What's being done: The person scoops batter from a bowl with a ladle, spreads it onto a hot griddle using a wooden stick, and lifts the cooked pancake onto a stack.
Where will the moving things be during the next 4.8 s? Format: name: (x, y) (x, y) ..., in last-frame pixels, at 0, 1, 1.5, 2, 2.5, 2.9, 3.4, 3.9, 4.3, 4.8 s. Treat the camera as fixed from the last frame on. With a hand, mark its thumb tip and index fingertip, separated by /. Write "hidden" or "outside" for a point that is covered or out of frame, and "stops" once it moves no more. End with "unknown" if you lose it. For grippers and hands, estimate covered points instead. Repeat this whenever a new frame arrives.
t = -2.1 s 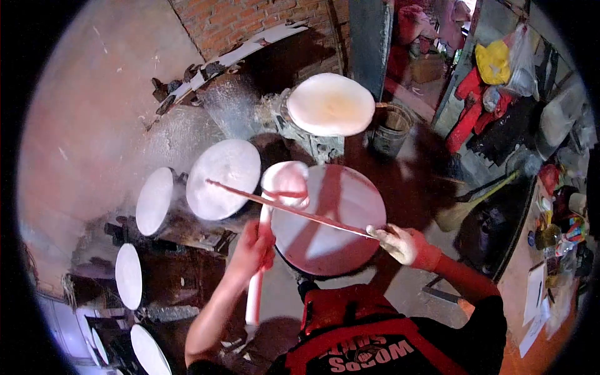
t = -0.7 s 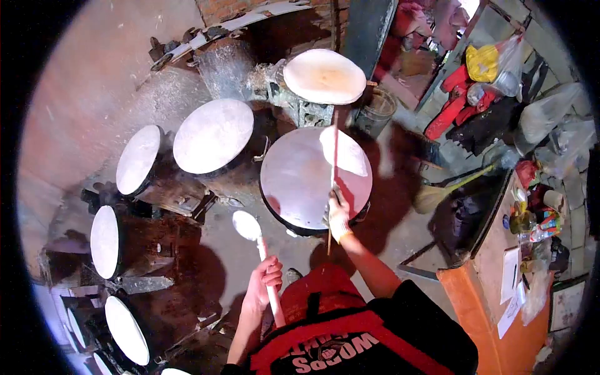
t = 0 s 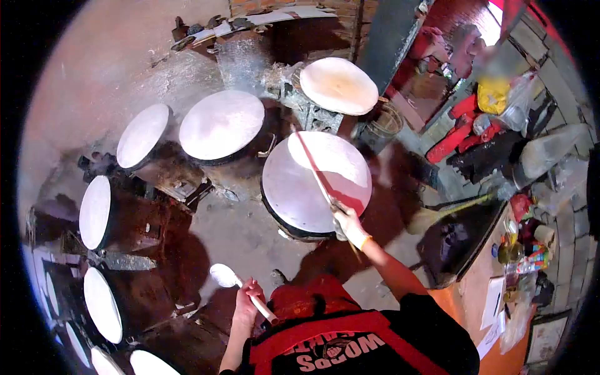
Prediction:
metal ladle with white handle: (244, 289) (286, 318) (290, 323) (248, 294) (210, 350) (223, 335) (245, 327) (283, 313) (298, 306) (283, 295)
long flat wooden stick: (325, 192) (336, 191) (340, 210) (349, 249) (262, 190) (305, 240) (319, 243) (349, 238) (354, 206) (336, 226)
left hand: (250, 279)/(251, 283) (292, 311)/(292, 304) (296, 316)/(297, 308) (256, 298)/(260, 296) (218, 349)/(221, 343) (235, 336)/(237, 332) (260, 331)/(261, 325) (299, 313)/(298, 309) (313, 304)/(314, 303) (293, 301)/(292, 300)
right hand: (334, 208)/(332, 202) (358, 201)/(349, 195) (377, 221)/(368, 218) (378, 282)/(372, 276) (255, 199)/(257, 198) (303, 246)/(301, 243) (322, 251)/(317, 253) (358, 250)/(353, 250) (354, 209)/(353, 207) (338, 234)/(338, 226)

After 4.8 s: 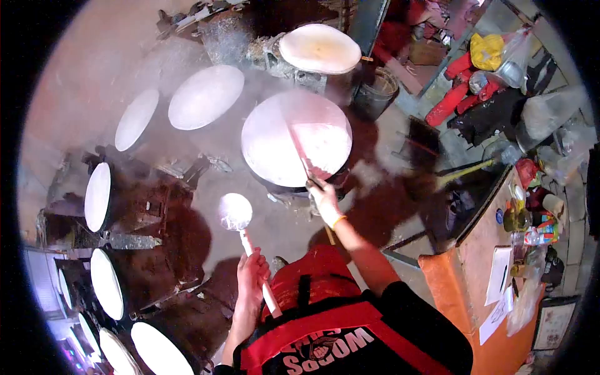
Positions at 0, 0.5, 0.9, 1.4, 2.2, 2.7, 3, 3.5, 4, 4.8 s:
metal ladle with white handle: (247, 246) (258, 242) (265, 184) (249, 185) (183, 302) (154, 356) outside (213, 371) outside outside
long flat wooden stick: (310, 178) (341, 159) (337, 193) (344, 170) (199, 190) (130, 312) (152, 356) (180, 363) hidden (86, 329)
thin round cooked pancake: (160, 351) (160, 351) (160, 351) (160, 351) (160, 351) (160, 351) (160, 351) (160, 351) (112, 373) (117, 354)
left hand: (257, 252)/(257, 252) (263, 251)/(265, 249) (270, 189)/(270, 195) (257, 184)/(260, 185) (185, 299)/(186, 303) (152, 352)/(155, 353) outside (212, 371)/(211, 369) outside outside
right hand: (312, 186)/(313, 178) (335, 179)/(337, 170) (335, 223)/(335, 213) (340, 201)/(338, 187) (233, 219)/(229, 206) (135, 292)/(136, 287) (139, 331)/(139, 331) (153, 343)/(156, 348) unknown

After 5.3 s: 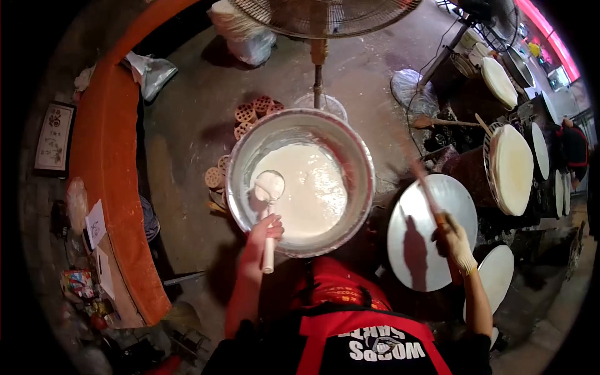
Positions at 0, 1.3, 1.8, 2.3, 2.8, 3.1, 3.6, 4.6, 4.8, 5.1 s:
metal ladle with white handle: (270, 214) (306, 161) (314, 177) (309, 173) (295, 210) (225, 257) (193, 217) (478, 294) (468, 281) (480, 260)
long flat wooden stick: (434, 208) (355, 218) (355, 224) (341, 216) (336, 245) (314, 254) (272, 238) (493, 296) (472, 296) (461, 286)
left hand: (275, 215)/(275, 219) (303, 169)/(303, 161) (308, 184)/(306, 176) (305, 183)/(305, 178) (302, 221)/(301, 214) (231, 257)/(239, 245) (202, 215)/(201, 217) (460, 303)/(465, 295) (456, 290)/(459, 282) (481, 265)/(478, 264)
right hand: (448, 224)/(440, 216) (366, 254)/(365, 247) (368, 260)/(366, 252) (353, 245)/(352, 239) (362, 277)/(358, 261) (360, 293)/(354, 273) (305, 272)/(298, 254) (465, 330)/(479, 319) (450, 325)/(461, 313) (437, 310)/(448, 301)

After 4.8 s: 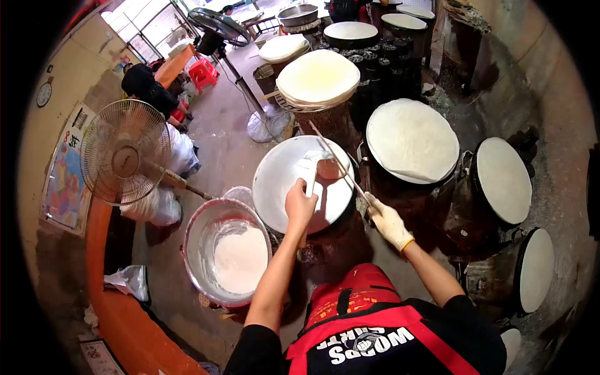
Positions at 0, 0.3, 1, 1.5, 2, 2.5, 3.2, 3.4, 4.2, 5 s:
metal ladle with white handle: (312, 178) (290, 161) (241, 255) (221, 271) (228, 277) (246, 289) (263, 307) (272, 314) (240, 296) (228, 322)
long flat wooden stick: (347, 175) (346, 181) (309, 187) (306, 197) (309, 191) (321, 181) (303, 187) (305, 174) (328, 232) (288, 248)
left hand: (312, 193)/(305, 188) (293, 162)/(298, 163) (252, 257)/(251, 260) (235, 275)/(234, 278) (240, 283)/(241, 284) (259, 290)/(260, 289) (277, 303)/(274, 303) (286, 309)/(285, 310) (252, 304)/(252, 304) (238, 328)/(238, 324)
right hand: (371, 211)/(368, 193) (357, 217)/(359, 201) (308, 200)/(311, 191) (308, 209)/(311, 200) (318, 202)/(318, 193) (328, 189)/(325, 180) (341, 182)/(331, 182) (334, 177)/(325, 177) (337, 267)/(333, 259) (288, 263)/(292, 252)

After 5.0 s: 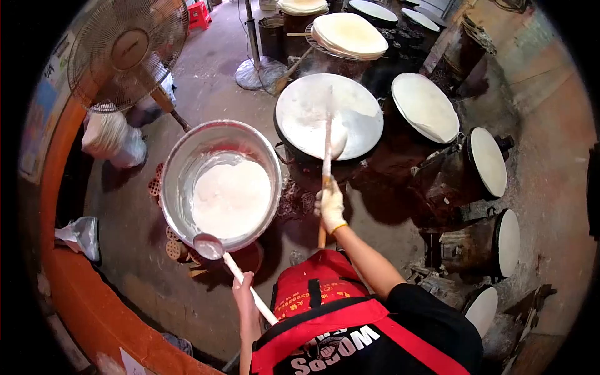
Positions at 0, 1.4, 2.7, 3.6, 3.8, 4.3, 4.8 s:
metal ladle with white handle: (233, 268) (324, 206) (323, 146) (267, 207) (281, 207) (373, 151) (426, 127)
long flat wooden stick: (326, 169) (368, 131) (373, 152) (358, 169) (346, 175) (415, 97) (423, 90)
left hand: (249, 274)/(246, 270) (338, 212)/(336, 214) (332, 154)/(327, 153) (274, 213)/(271, 215) (287, 211)/(285, 214) (375, 156)/(378, 157) (426, 131)/(430, 131)
right hand: (324, 186)/(328, 175) (379, 136)/(372, 137) (378, 182)/(375, 174) (372, 205)/(372, 196) (364, 212)/(361, 200) (433, 139)/(433, 133) (450, 104)/(448, 103)

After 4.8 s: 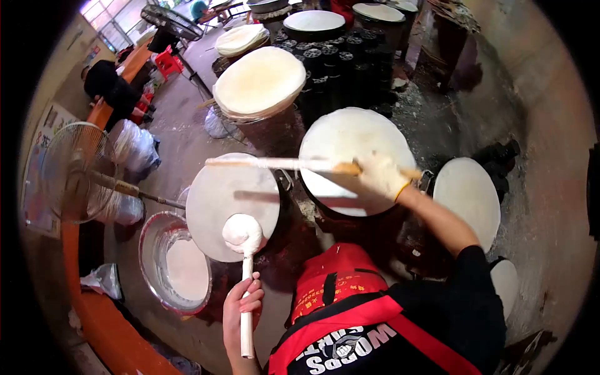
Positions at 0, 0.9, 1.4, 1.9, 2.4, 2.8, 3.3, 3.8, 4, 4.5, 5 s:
metal ladle with white handle: (247, 272) (184, 196) (224, 176) (382, 152) (386, 133) (321, 201) (264, 251) (279, 254) (299, 257) (319, 276) (328, 290)
long flat wooden stick: (309, 165) (300, 62) (321, 86) (425, 200) (409, 180) (397, 194) (393, 187) (391, 186) (386, 169) (396, 151) (378, 143)
left hand: (245, 280)/(254, 276) (188, 203)/(191, 199) (225, 182)/(233, 184) (379, 167)/(372, 158) (392, 140)/(383, 138) (329, 205)/(325, 214) (280, 257)/(281, 259) (294, 258)/(297, 260) (314, 260)/(317, 262) (334, 273)/(337, 273) (341, 286)/(345, 287)
right hand: (361, 171)/(360, 168) (290, 90)/(295, 92) (350, 141)/(341, 136) (435, 221)/(430, 207) (408, 201)/(411, 188) (392, 207)/(396, 199) (389, 208)/(388, 196) (400, 205)/(397, 192) (397, 190)/(392, 182) (415, 175)/(405, 164) (405, 163)/(394, 158)

